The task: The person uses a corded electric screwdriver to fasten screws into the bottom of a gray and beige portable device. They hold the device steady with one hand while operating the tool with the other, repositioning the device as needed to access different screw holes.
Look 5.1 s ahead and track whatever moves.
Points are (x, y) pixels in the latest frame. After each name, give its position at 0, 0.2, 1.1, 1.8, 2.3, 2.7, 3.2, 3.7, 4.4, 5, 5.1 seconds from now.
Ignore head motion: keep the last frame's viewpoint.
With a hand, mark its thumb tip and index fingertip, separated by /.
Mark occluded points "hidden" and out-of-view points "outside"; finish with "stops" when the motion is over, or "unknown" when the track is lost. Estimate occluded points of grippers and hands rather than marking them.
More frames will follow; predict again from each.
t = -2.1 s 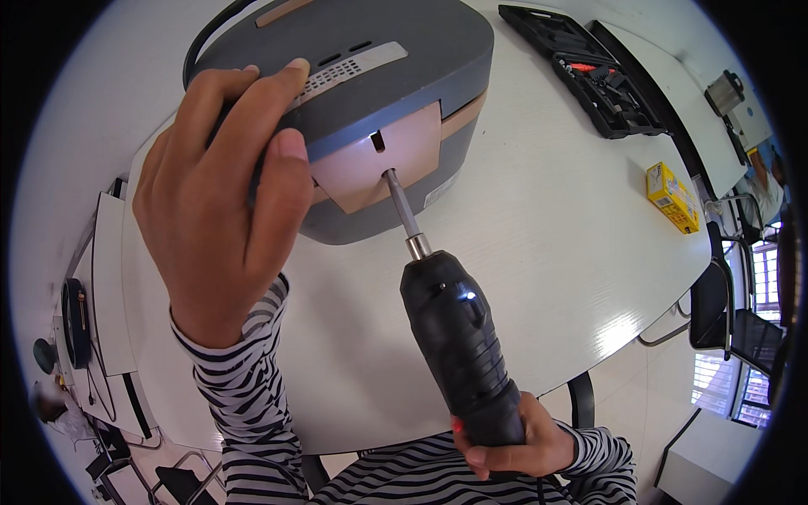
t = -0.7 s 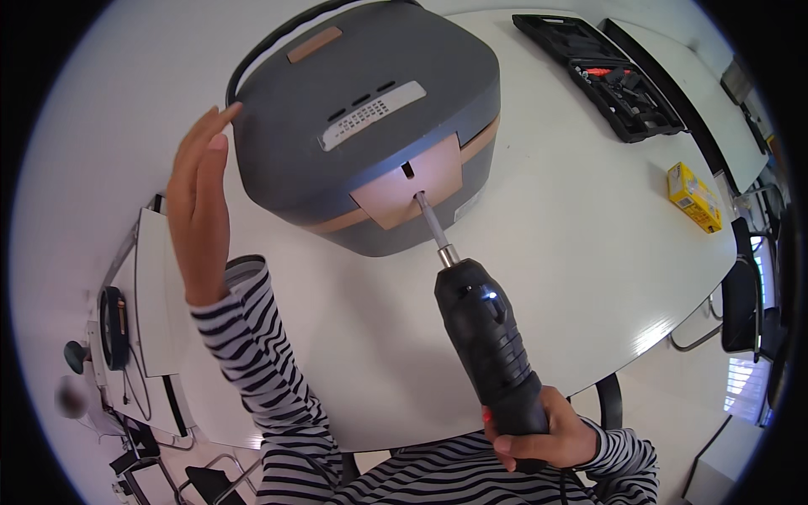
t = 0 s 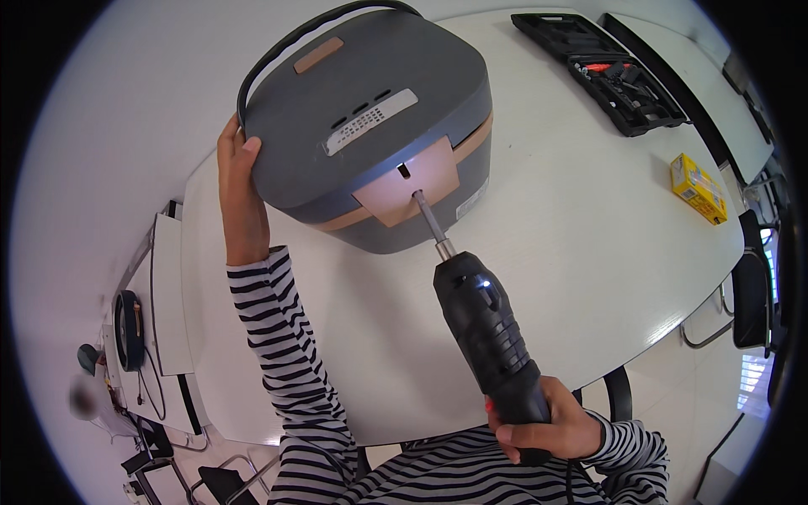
gray and beige rice cooker: (366, 131) (370, 131) (370, 131) (371, 131) (370, 132) (371, 132) (371, 132) (380, 140) (385, 139) stops
black corded electric screwdriver: (487, 330) (488, 329) (490, 326) (492, 325) (491, 326) (495, 333) (494, 319) (515, 310) (532, 309) stops
right hand: (499, 437)/(486, 408) (501, 436)/(487, 406) (503, 441)/(490, 407) (507, 443)/(493, 406) (505, 444)/(494, 408) (508, 447)/(500, 406) (509, 427)/(511, 391) (526, 414)/(532, 379) (534, 420)/(538, 381) stops

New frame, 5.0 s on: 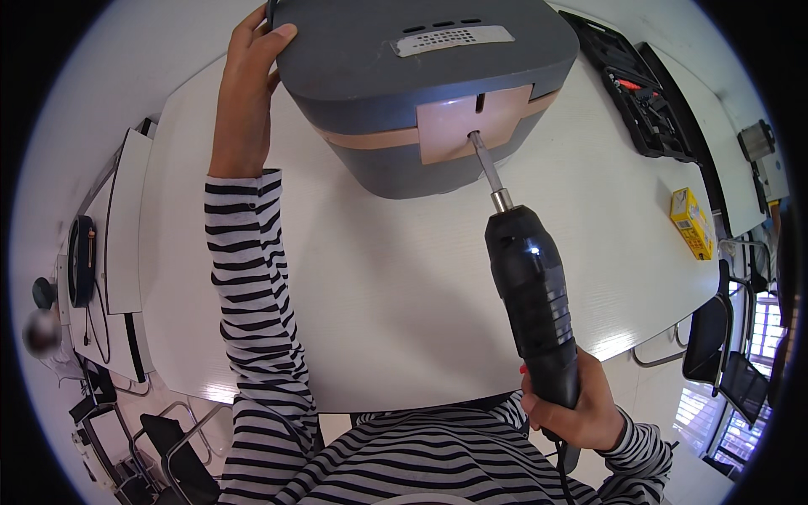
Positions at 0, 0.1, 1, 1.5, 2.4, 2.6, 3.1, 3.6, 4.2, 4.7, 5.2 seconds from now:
gray and beige rice cooker: (422, 80) (422, 79) (424, 79) (422, 79) hidden hidden (430, 84) (391, 54) (385, 55) (411, 53) (418, 51)
black corded electric screwdriver: (534, 292) (533, 291) (534, 292) (533, 292) (534, 292) (533, 292) (535, 295) (545, 279) (545, 282) (537, 285) (535, 285)
right hand: (525, 408)/(525, 367) (524, 408)/(526, 367) (527, 409)/(526, 370) (526, 412)/(525, 373) (526, 411)/(524, 372) (524, 410)/(522, 372) (523, 412)/(524, 376) (538, 397)/(530, 369) (539, 391)/(527, 364) (536, 393)/(524, 377) (537, 389)/(529, 384)

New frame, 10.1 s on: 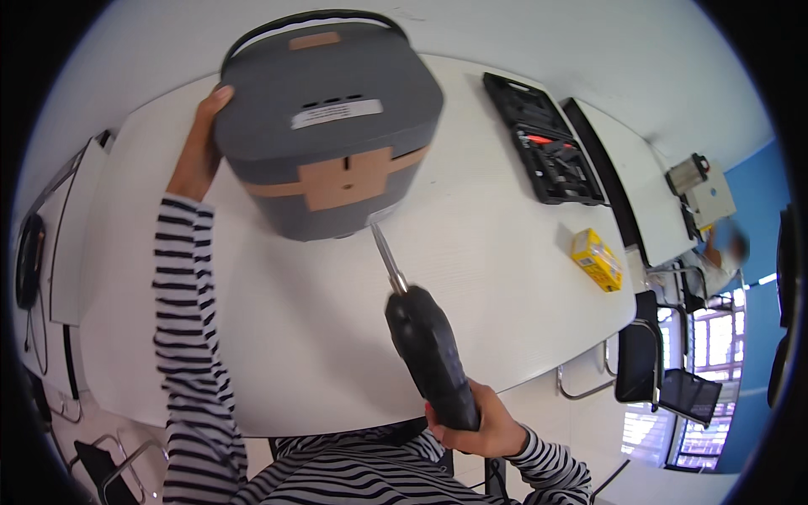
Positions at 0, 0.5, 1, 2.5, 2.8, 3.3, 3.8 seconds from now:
gray and beige rice cooker: (330, 129) (318, 128) (356, 156) (348, 163) (344, 162) stops
black corded electric screwdriver: (428, 347) (487, 146) (520, 197) (407, 370) (406, 371) (398, 374) (396, 372)
left hand: (219, 90)/(237, 86) (213, 93)/(244, 93) (242, 111)/(271, 102) (246, 85)/(267, 91) (243, 85)/(263, 90) (237, 86)/(252, 89) (237, 87)/(254, 91)
right hand: (438, 434)/(431, 409) (461, 204)/(457, 167) (484, 258)/(477, 221) (423, 467)/(413, 443) (423, 469)/(411, 443) (415, 473)/(404, 445) (414, 472)/(405, 443)

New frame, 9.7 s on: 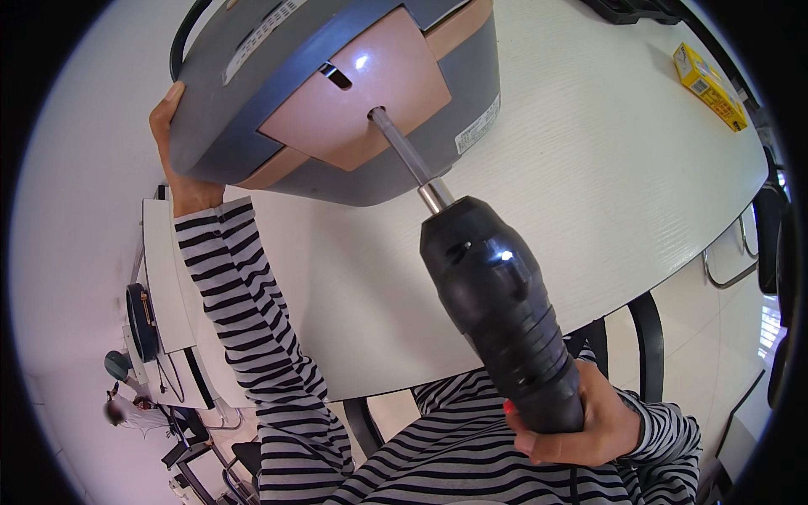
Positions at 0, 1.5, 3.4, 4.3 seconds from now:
black corded electric screwdriver: (495, 302) (495, 304) hidden (492, 320)

